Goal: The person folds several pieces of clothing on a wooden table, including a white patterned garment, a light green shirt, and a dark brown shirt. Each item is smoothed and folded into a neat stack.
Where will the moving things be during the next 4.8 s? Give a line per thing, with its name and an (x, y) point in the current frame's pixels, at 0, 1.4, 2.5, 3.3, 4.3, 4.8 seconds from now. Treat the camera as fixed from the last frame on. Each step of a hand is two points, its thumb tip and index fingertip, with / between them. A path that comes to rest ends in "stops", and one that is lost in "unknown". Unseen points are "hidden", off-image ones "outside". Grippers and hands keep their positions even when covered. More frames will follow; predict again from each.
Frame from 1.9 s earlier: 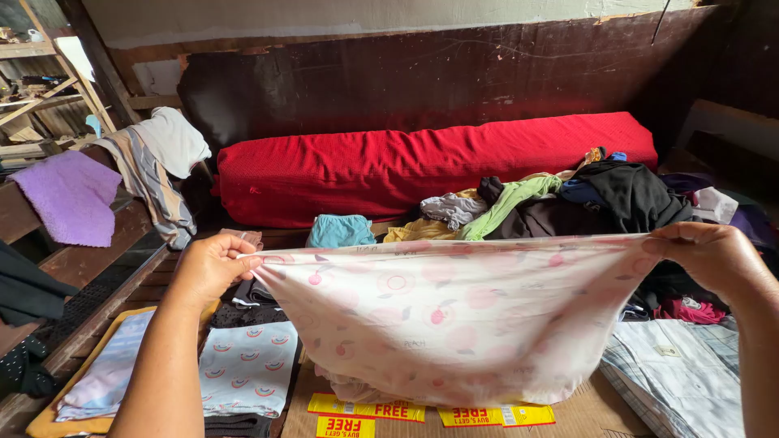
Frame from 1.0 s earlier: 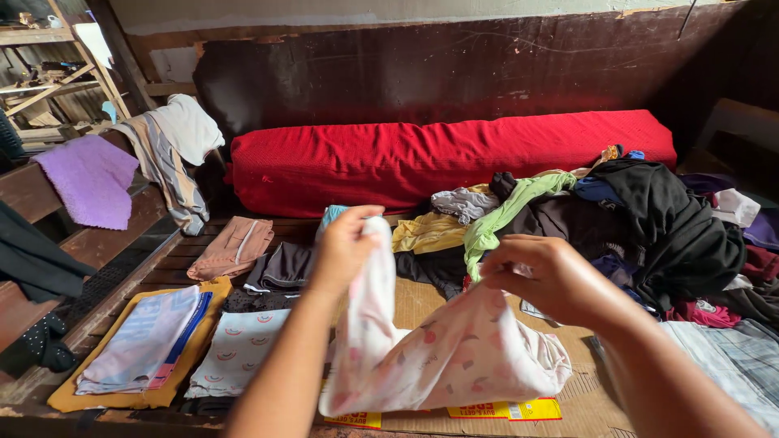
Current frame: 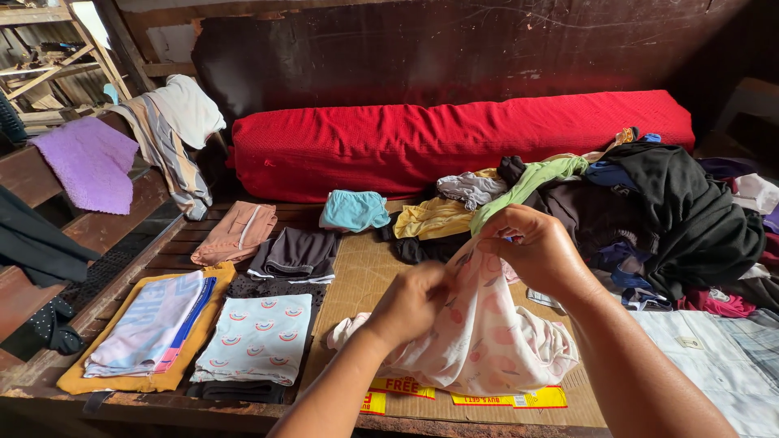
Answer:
white shirt with pink peach print: (477, 328) (491, 331) (511, 214) (486, 195) (492, 227) (468, 284)
left hand: (443, 293)/(452, 287) (416, 378)/(398, 381) (378, 92)/(398, 77) (338, 25)/(345, 16) (347, 130)/(342, 127) (480, 162)/(474, 109)
right hand: (482, 247)/(484, 240) (543, 221)/(542, 217) (706, 72)/(715, 72) (733, 26)/(732, 31) (681, 77)/(685, 74) (521, 149)/(519, 142)

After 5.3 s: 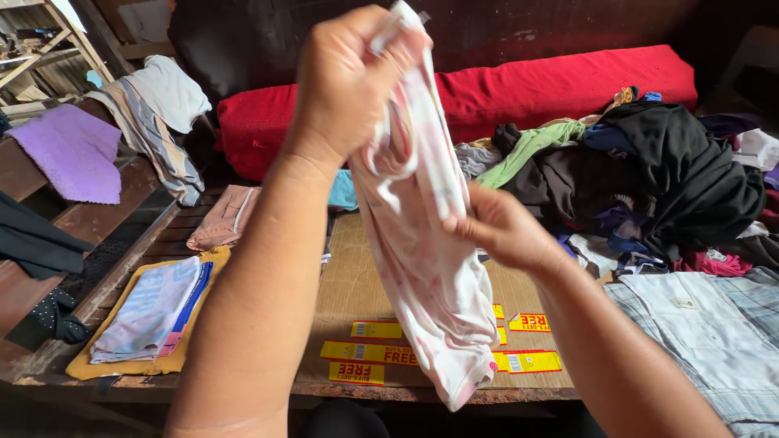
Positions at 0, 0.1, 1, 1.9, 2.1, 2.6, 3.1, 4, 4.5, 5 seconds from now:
white shirt with pink peach print: (420, 219) (405, 215) (372, 237) (378, 231) (391, 197) (417, 276) stops
left hand: (421, 37)/(422, 42) (388, 16)/(388, 20) (246, 4)/(249, 19) (240, 80)/(243, 84) (253, 119)/(255, 109) (279, 323)/(292, 313) (410, 308)/(416, 296) (511, 322)/(509, 303) (523, 292)/(522, 284) (525, 298)/(516, 283)
right hand: (447, 221)/(434, 205) (442, 256)/(431, 245) (484, 357)/(472, 339) (524, 280)/(531, 265) (551, 221)/(554, 212) (527, 353)/(521, 347) (536, 305)/(553, 306) (552, 282)/(549, 280) (553, 281)/(559, 269) (554, 279)/(548, 271)

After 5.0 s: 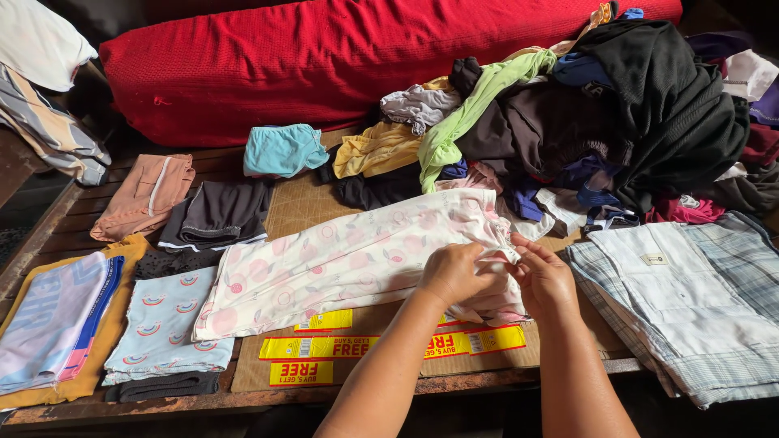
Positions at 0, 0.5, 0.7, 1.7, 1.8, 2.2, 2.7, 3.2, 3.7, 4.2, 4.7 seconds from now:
left hand: (490, 275)/(480, 257) (447, 265)/(449, 255) (438, 262)/(441, 260) (474, 308)/(460, 298) (475, 305)/(460, 301) (456, 307)/(451, 312) (454, 330)/(447, 329) (451, 341)/(451, 333) (422, 269)/(408, 256) (422, 272)/(417, 266) (428, 270)/(434, 247)
right hand: (522, 248)/(515, 239) (522, 245)/(524, 237) (530, 238)/(528, 240) (517, 314)/(531, 303) (517, 306)/(531, 298) (522, 304)/(539, 295) (542, 316)/(539, 314) (542, 307)/(541, 305) (495, 258)/(507, 239) (480, 248)/(481, 244) (510, 244)/(506, 243)

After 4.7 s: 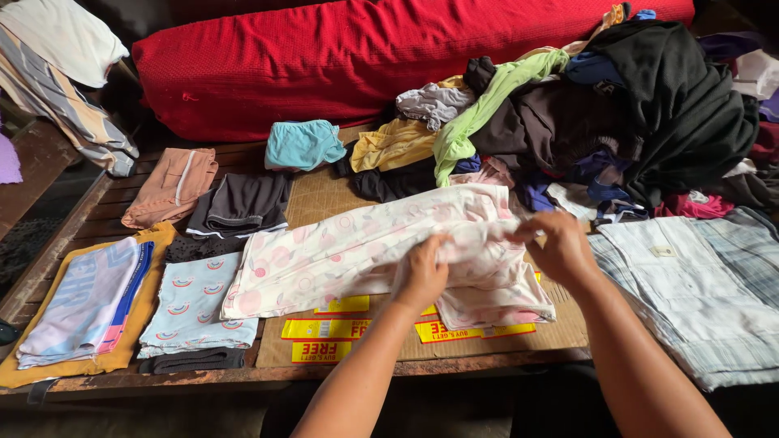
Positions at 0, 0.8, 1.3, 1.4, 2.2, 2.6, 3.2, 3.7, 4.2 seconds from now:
left hand: (442, 258)/(448, 237) (468, 275)/(467, 274) (478, 339)/(468, 322) (474, 352)/(470, 334) (447, 336)/(450, 333) (441, 277)/(443, 275) (433, 291)/(430, 288) (436, 275)/(432, 271) (437, 281)/(434, 267)
right hand: (522, 235)/(518, 234) (510, 318)/(510, 312) (533, 342)/(535, 327) (537, 339)/(538, 322) (532, 342)/(528, 329) (518, 259)/(511, 266) (512, 269)/(514, 271) (507, 252)/(495, 236) (522, 279)/(522, 270)

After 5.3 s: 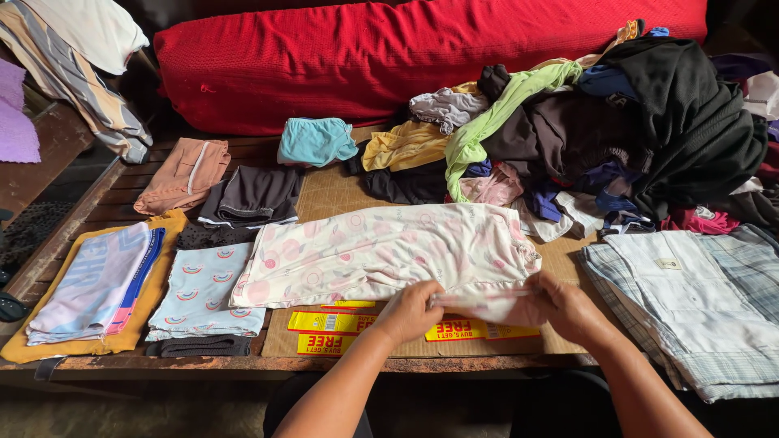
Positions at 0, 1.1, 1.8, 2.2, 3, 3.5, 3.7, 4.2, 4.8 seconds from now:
white shirt with pink peach print: (389, 255) (387, 251) (386, 254) (385, 252) (401, 243) (393, 251) (406, 250) (419, 263) (416, 261)
left hand: (438, 306)/(437, 299) (357, 259)/(352, 244) (264, 246)/(253, 251) (277, 240)/(258, 245) (261, 238)/(273, 226) (303, 221)/(314, 205) (381, 228)/(380, 199) (374, 249)/(386, 239) (347, 222)/(348, 207)
right hand: (532, 295)/(528, 285) (408, 282)/(415, 250) (417, 289)/(421, 259) (413, 285)/(420, 256) (344, 243)/(355, 218) (347, 240)/(355, 223) (418, 213)/(399, 212) (422, 242)/(428, 211) (427, 252)/(415, 232)

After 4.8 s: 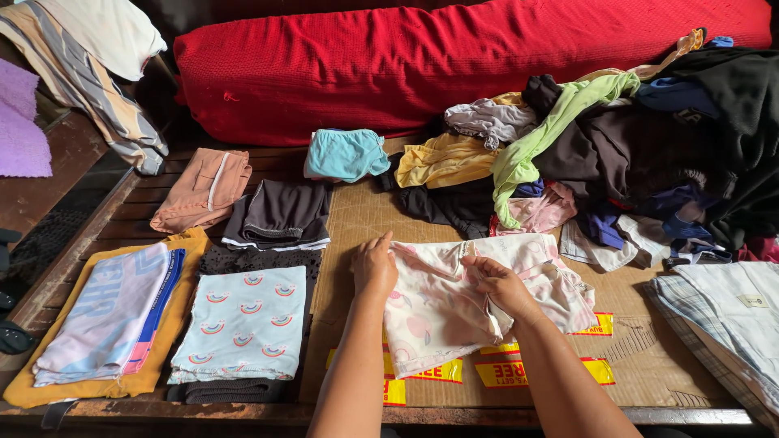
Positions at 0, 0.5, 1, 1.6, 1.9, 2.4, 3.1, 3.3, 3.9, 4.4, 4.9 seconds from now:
white shirt with pink peach print: (469, 298) (464, 299) (469, 298) (510, 303) (525, 308) (513, 310) (485, 324) (487, 321) (491, 332) (500, 322) (497, 330)
left hand: (390, 253)/(390, 236) (417, 249)/(427, 226) (445, 222)/(436, 212) (452, 283)/(434, 254) (465, 308)/(436, 272) (455, 343)/(443, 288) (456, 309)/(435, 278) (454, 309)/(431, 278) (412, 329)/(400, 285) (430, 388)/(424, 378) (424, 322)/(412, 315)
right hand: (479, 287)/(464, 263) (480, 288)/(467, 259) (490, 298)/(473, 256) (578, 295)/(566, 248) (595, 300)/(586, 265) (562, 304)/(557, 298) (507, 282)/(509, 257) (524, 282)/(530, 256) (567, 313)/(576, 315) (588, 373)/(592, 366) (564, 313)/(576, 295)

